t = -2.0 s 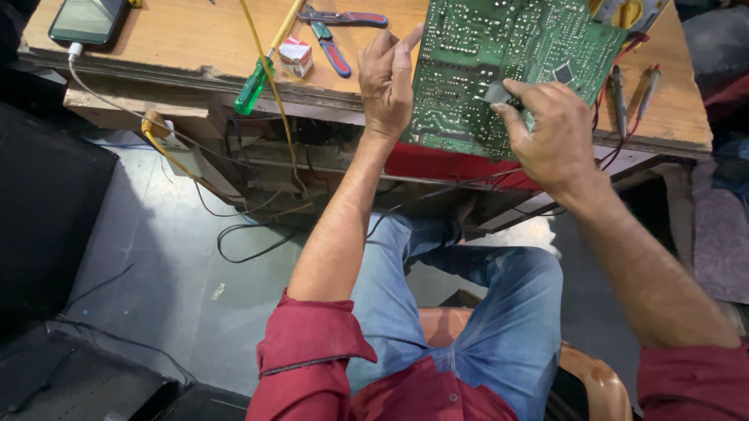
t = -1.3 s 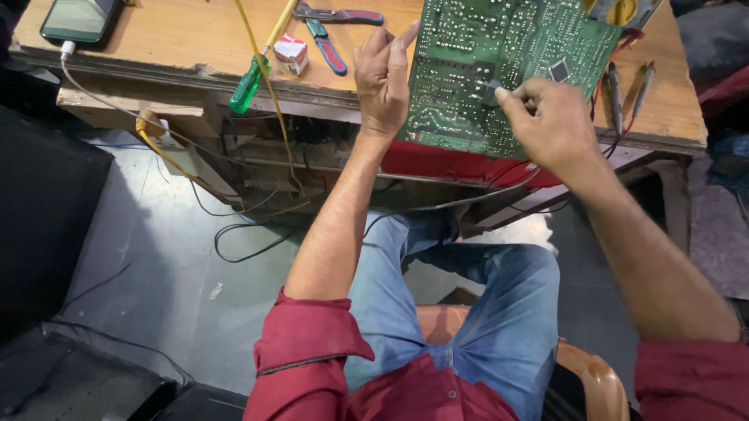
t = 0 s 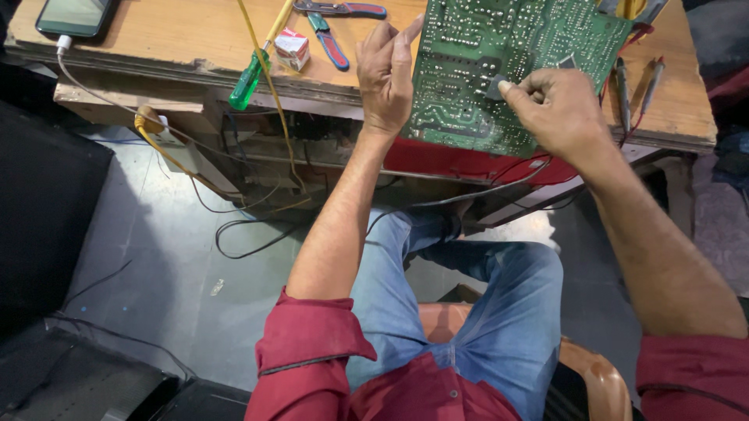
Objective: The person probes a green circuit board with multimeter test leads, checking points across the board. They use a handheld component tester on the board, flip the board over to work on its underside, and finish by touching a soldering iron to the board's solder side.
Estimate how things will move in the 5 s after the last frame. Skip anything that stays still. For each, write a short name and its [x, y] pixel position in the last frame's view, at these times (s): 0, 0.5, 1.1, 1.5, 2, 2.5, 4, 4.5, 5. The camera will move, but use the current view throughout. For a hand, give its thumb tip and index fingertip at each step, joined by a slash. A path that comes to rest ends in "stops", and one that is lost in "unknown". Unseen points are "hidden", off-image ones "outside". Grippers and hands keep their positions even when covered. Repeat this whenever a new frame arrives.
large green circuit board: [509, 63] [511, 58] [550, 54] [595, 30] [609, 6] [625, 10] [670, 118] [617, 106] [587, 99]
black tester plug with cord: [495, 88] [519, 137] hidden hidden hidden hidden hidden hidden hidden
left hand: [401, 41]/[421, 19] [402, 38]/[423, 17] [437, 40]/[452, 26] [466, 91]/[469, 71] [476, 89]/[481, 65] [488, 102]/[495, 63] [565, 288]/[602, 250] [580, 292]/[581, 227] [531, 241]/[555, 209]
right hand: [504, 89]/[519, 103] [520, 148]/[534, 152] [652, 273]/[659, 276] [720, 105]/[720, 99] [670, 32]/[728, 10] [696, 26]/outside [655, 4]/[594, 19] outside/[569, 11] [615, 15]/[565, 31]

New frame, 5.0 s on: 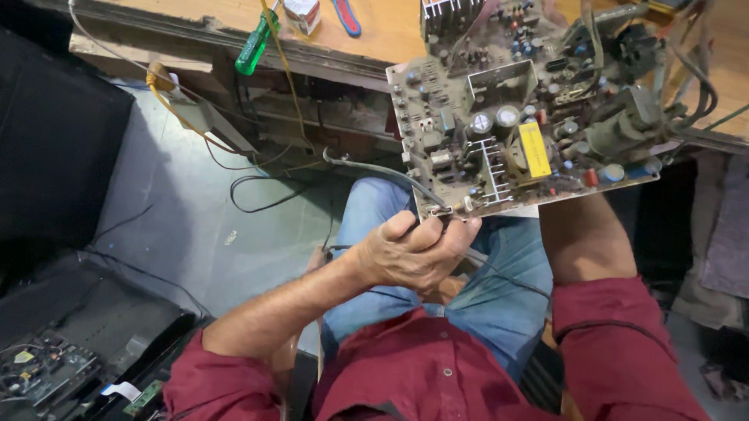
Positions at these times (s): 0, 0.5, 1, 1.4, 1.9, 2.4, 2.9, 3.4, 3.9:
large green circuit board: [523, 117] [510, 115] [517, 116] [522, 111] [525, 112] [540, 121] [533, 39] [522, 19] [533, 51]
left hand: [454, 243]/[472, 219] [441, 262]/[460, 220] [454, 288]/[461, 224] [449, 263]/[467, 222] [448, 250]/[465, 218] [425, 237]/[445, 223] [366, 184]/[365, 174] [401, 105]/[405, 86] [426, 112]/[429, 95]
right hand: [567, 32]/[525, 40] [549, 26]/[512, 35] outside/[509, 8] outside [565, 12]/[530, 24] [597, 20]/[559, 32] [622, 5]/[588, 18] [628, 15]/[633, 10] [636, 28]/[639, 21]

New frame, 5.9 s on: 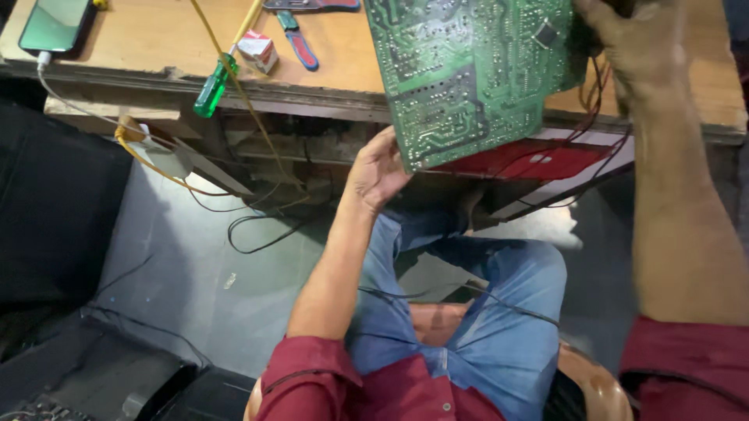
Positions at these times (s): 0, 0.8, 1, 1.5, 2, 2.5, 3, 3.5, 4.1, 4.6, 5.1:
red-tipped multimeter probe: [678, 65] [678, 65] [678, 65] [673, 67] [594, 128] [458, 178] [498, 150] [509, 131] [522, 164] [502, 143] [485, 139]
gray multimeter probe with black lead: hidden hidden hidden [645, 75] [584, 141] [448, 200] [389, 204] [369, 169] [391, 156] stops
left hand: [392, 130]/[411, 120] [375, 134]/[377, 113] [375, 141]/[376, 118] [378, 155]/[365, 126] [412, 180]/[397, 158] [437, 200]/[438, 183] [410, 158]/[403, 137] [399, 146]/[389, 123] [420, 140]/[411, 115] stops
right hand: [579, 0]/outside [591, 6]/[598, 21] [606, 31]/[610, 22] [647, 107]/[674, 86] [566, 176]/[588, 180] [447, 226]/[465, 215] [486, 199]/[505, 198] [524, 178]/[516, 151] [537, 179]/[541, 172] [511, 162]/[508, 135] [488, 152]/[487, 130]

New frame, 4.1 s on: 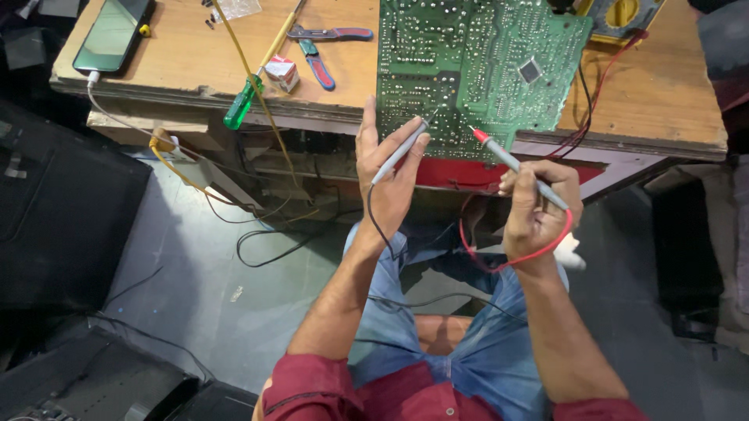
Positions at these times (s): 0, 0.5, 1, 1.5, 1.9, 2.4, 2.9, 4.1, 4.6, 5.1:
red-tipped multimeter probe: [515, 165] [497, 145] [481, 141] [477, 154] [487, 152] [489, 146] [489, 148] [492, 144] stops
gray multimeter probe with black lead: [399, 153] [404, 152] [402, 151] [405, 164] [404, 166] [405, 163] [407, 163] [412, 160] stops
left hand: [424, 140]/[416, 118] [427, 138]/[421, 116] [426, 136]/[420, 116] [427, 153]/[421, 133] [428, 153]/[420, 135] [429, 148]/[422, 130] [430, 147]/[423, 130] [435, 146]/[430, 127] stops
right hand: [525, 172]/[528, 165] [502, 156]/[499, 132] [482, 148]/[481, 128] [477, 155]/[477, 138] [485, 153]/[485, 136] [487, 148]/[488, 129] [485, 148]/[486, 131] [489, 153]/[483, 130] stops

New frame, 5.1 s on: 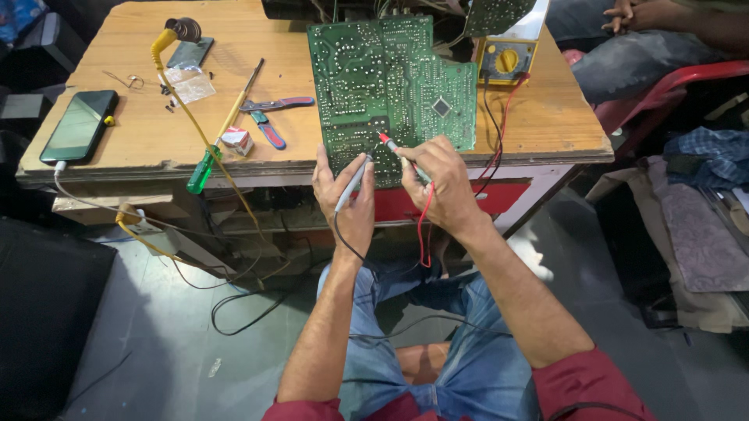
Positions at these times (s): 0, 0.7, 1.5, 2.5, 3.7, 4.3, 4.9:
black tester plug with cord: hidden hidden hidden [450, 321] [413, 291] [404, 247] [373, 188]
red-tipped multimeter probe: [404, 156] [403, 156] [427, 151] [518, 250] [424, 251] [437, 234] [478, 226]
gray multimeter probe with black lead: [352, 184] [351, 182] [381, 196] [519, 263] [411, 250] [411, 231] [454, 256]
left hand: [370, 170]/[362, 155] [369, 167]/[360, 154] [392, 174]/[383, 160] [441, 332]/[437, 325] [370, 273]/[365, 233] [405, 242]/[408, 208] [379, 209]/[378, 191]
right hand: [407, 168]/[398, 151] [407, 166]/[398, 147] [427, 174]/[423, 154] [504, 244]/[504, 241] [413, 282]/[401, 268] [407, 261]/[413, 244] [442, 242]/[454, 226]

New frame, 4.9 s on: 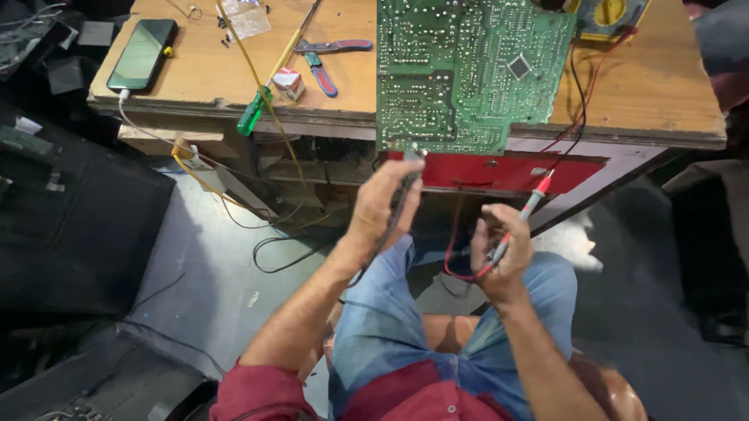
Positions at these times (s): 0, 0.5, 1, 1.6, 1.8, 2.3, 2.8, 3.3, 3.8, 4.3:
black tester plug with cord: [413, 160] [436, 117] [448, 109] [452, 109] [453, 108] [456, 112] [460, 113] [467, 121] [475, 124] [476, 126]
red-tipped multimeter probe: [524, 215] [494, 238] [496, 240] [496, 240] [496, 240] [497, 241] [496, 242] [503, 249] stops
gray multimeter probe with black lead: [491, 243] [480, 262] [483, 264] [483, 264] [483, 264] [483, 265] [484, 266] [488, 274] stops
left hand: [416, 183]/[418, 165] [432, 133]/[428, 106] [446, 125]/[441, 106] [451, 122]/[446, 105] [454, 122]/[447, 105] [456, 125]/[449, 108] [464, 124]/[457, 108] [470, 131]/[462, 117] [476, 134]/[469, 120] [478, 136]/[473, 122]
right hand: [481, 225]/[497, 211] [472, 248]/[473, 234] [480, 246]/[482, 233] [479, 247]/[482, 235] [479, 247]/[482, 234] [479, 248]/[482, 236] [480, 251]/[482, 236] [486, 257]/[488, 245] [486, 265]/[487, 249] [488, 264]/[487, 249]

